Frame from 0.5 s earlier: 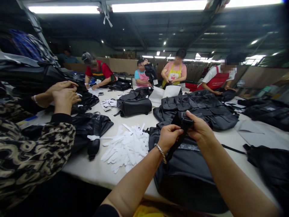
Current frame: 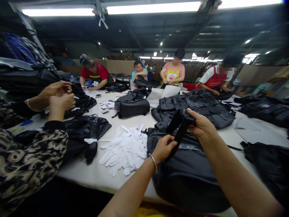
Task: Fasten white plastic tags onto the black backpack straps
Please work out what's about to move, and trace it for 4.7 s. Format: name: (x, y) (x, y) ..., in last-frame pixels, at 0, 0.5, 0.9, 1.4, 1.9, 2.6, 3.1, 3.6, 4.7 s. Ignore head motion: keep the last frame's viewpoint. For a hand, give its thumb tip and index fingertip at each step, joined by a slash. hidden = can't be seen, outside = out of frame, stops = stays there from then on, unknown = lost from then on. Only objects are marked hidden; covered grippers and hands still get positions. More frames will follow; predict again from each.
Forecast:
black backpack: (187, 168) (190, 167) (187, 165) (185, 167) (184, 171) (174, 160) (171, 154) (176, 154) (182, 147)
white plastic tag: hidden hidden hidden hidden hidden hidden hidden (145, 144) (160, 126)
left hand: (177, 143)/(175, 145) (173, 155)/(172, 156) (168, 156)/(170, 152) (167, 155)/(167, 152) (176, 169)/(179, 177) (170, 171)/(169, 167) (168, 171)/(168, 164) (168, 168)/(167, 166) (162, 162)/(160, 159)
right hand: (186, 110)/(190, 114) (190, 110)/(186, 110) (187, 176)/(181, 172) (177, 188)/(177, 180) (179, 182)/(178, 178) (138, 142)/(132, 143) (134, 144)/(136, 146) (139, 134)/(143, 138) (157, 123)/(157, 125)

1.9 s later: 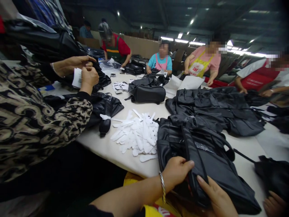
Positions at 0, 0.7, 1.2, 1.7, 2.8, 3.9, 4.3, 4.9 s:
black backpack: (203, 169) (190, 155) (188, 149) (194, 150) (203, 145) (201, 149) (204, 159) (209, 166)
white plastic tag: hidden hidden hidden (159, 132) (181, 117) (179, 143) (178, 153) (166, 142)
left hand: (194, 165)/(194, 172) (184, 164)/(182, 160) (183, 164)/(182, 157) (182, 160)/(179, 158) (176, 154)/(174, 150) (169, 143)/(162, 138) (170, 146)/(167, 140) (168, 144)/(168, 140)
right hand: (196, 178)/(192, 173) (151, 128)/(145, 127) (146, 129)/(147, 131) (155, 121)/(158, 125) (180, 114)/(177, 115) (169, 145)/(169, 144) (175, 148)/(174, 148) (171, 142)/(170, 141)

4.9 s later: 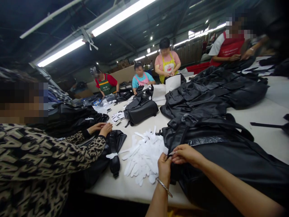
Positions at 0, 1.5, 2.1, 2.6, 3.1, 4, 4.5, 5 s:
black backpack: (221, 164) (213, 151) (218, 151) (220, 152) (226, 167) (231, 168) (233, 169) (229, 167)
white plastic tag: (171, 156) (168, 155) (172, 154) (175, 153) (178, 157) (180, 155) (179, 155) (175, 155)
left hand: (174, 158)/(172, 153) (167, 151)/(170, 152) (172, 150)/(171, 154) (110, 179)/(109, 171) (159, 149)/(160, 151) (177, 155)/(178, 157) (173, 150)/(172, 155) (178, 155)/(177, 155)
right hand: (175, 154)/(173, 154) (170, 151)/(170, 156) (175, 152)/(175, 157) (175, 152)/(177, 159) (180, 155)/(181, 161) (182, 157)/(183, 161) stops

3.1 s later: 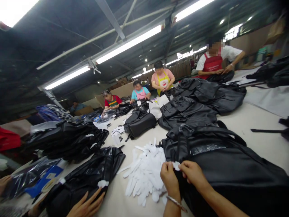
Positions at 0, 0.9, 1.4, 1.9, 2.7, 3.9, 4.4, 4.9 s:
black backpack: (221, 172) (227, 174) (229, 174) (226, 173) (219, 168) (228, 176) (238, 175) (244, 177)
left hand: (158, 159)/(160, 161) (177, 164)/(178, 167) (172, 160)/(173, 165) (178, 165)/(177, 166) (170, 163)/(161, 160) (204, 123)/(206, 122) (231, 115)/(224, 110) (229, 120)/(227, 117)
right hand: (180, 164)/(182, 172) (182, 167)/(184, 172) (183, 166)/(184, 172) (182, 167)/(185, 172) (233, 129)/(233, 120) (234, 140)/(231, 139) (241, 129)/(240, 125) (245, 133)/(240, 132)

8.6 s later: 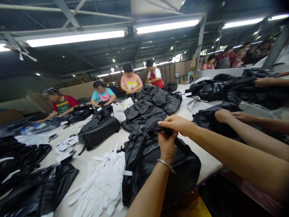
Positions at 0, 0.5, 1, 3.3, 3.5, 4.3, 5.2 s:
black backpack: (160, 166) (158, 164) (159, 165) hidden (151, 164) (160, 162) (160, 163)
white plastic tag: hidden hidden hidden (106, 154) (124, 146) (180, 156) (162, 158)
left hand: (176, 132)/(165, 124) (175, 143)/(176, 140) (168, 147)/(165, 144) unknown
right hand: (158, 124)/(166, 128) (198, 149)/(200, 151) (200, 166)/(198, 165) (111, 155)/(113, 157) (130, 146)/(133, 145) (180, 155)/(179, 155) (174, 153)/(179, 152)

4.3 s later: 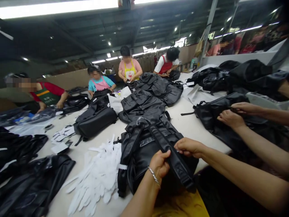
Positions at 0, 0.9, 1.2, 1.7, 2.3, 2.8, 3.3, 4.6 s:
white plastic tag: (178, 151) (159, 152) (161, 152) (160, 156) (161, 157) (162, 158) stops
left hand: (172, 152)/(171, 148) (169, 157)/(155, 150) (168, 154)/(162, 151) (168, 153)/(168, 152) (171, 157)/(167, 156) (169, 156)/(168, 159) (164, 160)/(159, 153) (164, 161)/(159, 151)
right hand: (178, 150)/(177, 150) (172, 147)/(177, 146) (172, 147)/(179, 146) (172, 147)/(180, 147) (175, 148)/(175, 147) (167, 153)/(167, 154) (167, 156)/(167, 158) (165, 157)/(166, 159)

